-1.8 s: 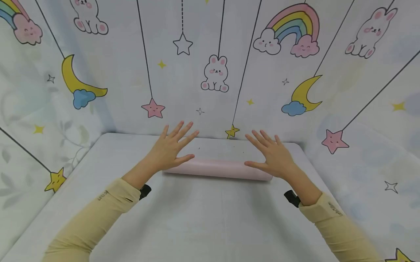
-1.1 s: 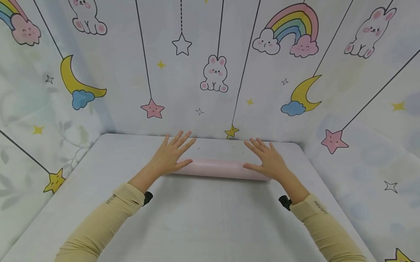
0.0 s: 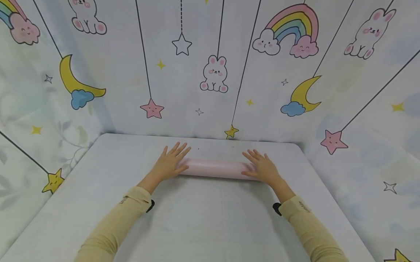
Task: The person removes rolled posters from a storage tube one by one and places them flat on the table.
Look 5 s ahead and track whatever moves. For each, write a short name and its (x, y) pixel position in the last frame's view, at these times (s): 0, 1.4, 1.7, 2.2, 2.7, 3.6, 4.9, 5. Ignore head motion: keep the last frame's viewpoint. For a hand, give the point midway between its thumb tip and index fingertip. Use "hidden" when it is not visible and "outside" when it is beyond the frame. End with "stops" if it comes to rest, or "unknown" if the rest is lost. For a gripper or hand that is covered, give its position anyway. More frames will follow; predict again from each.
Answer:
pink storage tube: (217, 170) (217, 169) (216, 169) (217, 170) (218, 171) (218, 179) stops
left hand: (190, 157) (188, 164) (188, 165) (188, 166) (188, 168) (189, 176) stops
right hand: (244, 163) (243, 170) (243, 170) (243, 169) (244, 171) (247, 180) (243, 180) (242, 180)

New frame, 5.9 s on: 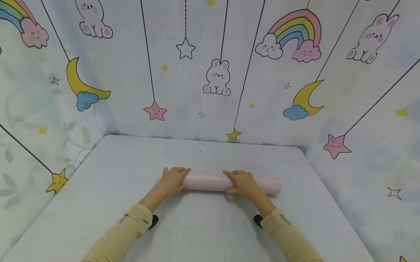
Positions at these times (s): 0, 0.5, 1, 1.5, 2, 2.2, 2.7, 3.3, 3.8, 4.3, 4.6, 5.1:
right hand: (225, 183) (217, 182) stops

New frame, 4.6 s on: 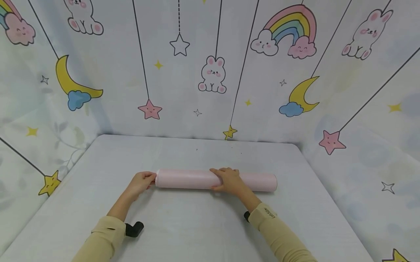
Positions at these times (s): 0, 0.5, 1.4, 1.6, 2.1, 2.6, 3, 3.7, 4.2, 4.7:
pink storage tube: (218, 180) (218, 181) (225, 183) (228, 183) (234, 184) (241, 184) (245, 184) stops
white rolled poster: (157, 178) (157, 179) (160, 180) (161, 181) (164, 181) (172, 181) (175, 181) stops
left hand: (157, 176) (158, 177) (155, 178) (154, 178) (149, 178) (147, 178) (146, 177) (144, 177) (168, 175) (184, 180)
right hand: (211, 180) (212, 180) (219, 182) (221, 183) (228, 183) (235, 184) (238, 184) stops

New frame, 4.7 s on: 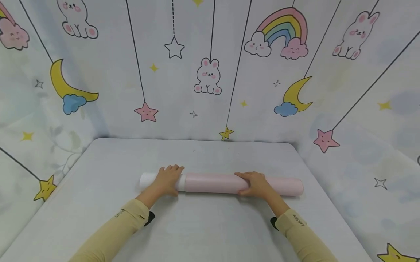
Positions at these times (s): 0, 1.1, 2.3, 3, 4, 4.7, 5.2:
pink storage tube: (244, 185) (244, 185) (272, 188) (274, 182) (281, 173) (288, 169) (290, 167)
left hand: (182, 181) (183, 189) stops
right hand: (237, 184) (238, 184) (264, 187) (267, 177) (275, 166) (283, 163) (286, 161)

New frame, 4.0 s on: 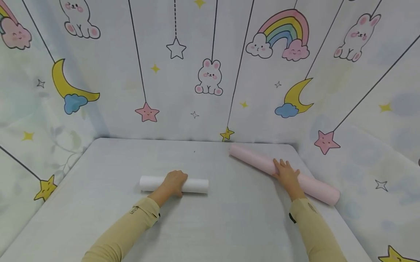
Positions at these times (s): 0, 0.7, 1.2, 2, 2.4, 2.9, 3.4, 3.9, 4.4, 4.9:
pink storage tube: (282, 174) (289, 170) (291, 168) stops
white rolled poster: (175, 185) (174, 185) (174, 184) (174, 185) (175, 185) (175, 185) (176, 185) (177, 185) (181, 185) (194, 186)
right hand: (275, 167) (284, 164) (286, 163) (286, 163) (282, 165) (248, 167) (213, 181) (193, 186) (196, 188) (208, 188)

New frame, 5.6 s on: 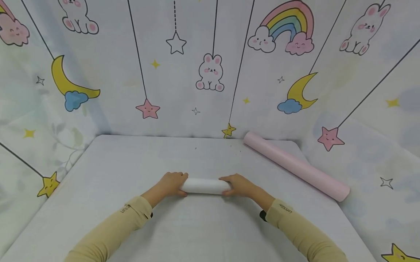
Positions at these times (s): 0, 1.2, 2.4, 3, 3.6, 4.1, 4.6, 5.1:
white rolled poster: (202, 186) (203, 187) (206, 196) (211, 196) (213, 197) stops
left hand: (187, 189) (188, 190) (195, 209) (211, 216) (215, 216) (216, 217) (213, 211) (218, 194)
right hand: (222, 188) (221, 189) (222, 182) (217, 174) (213, 174) (212, 176) (213, 176) (213, 173)

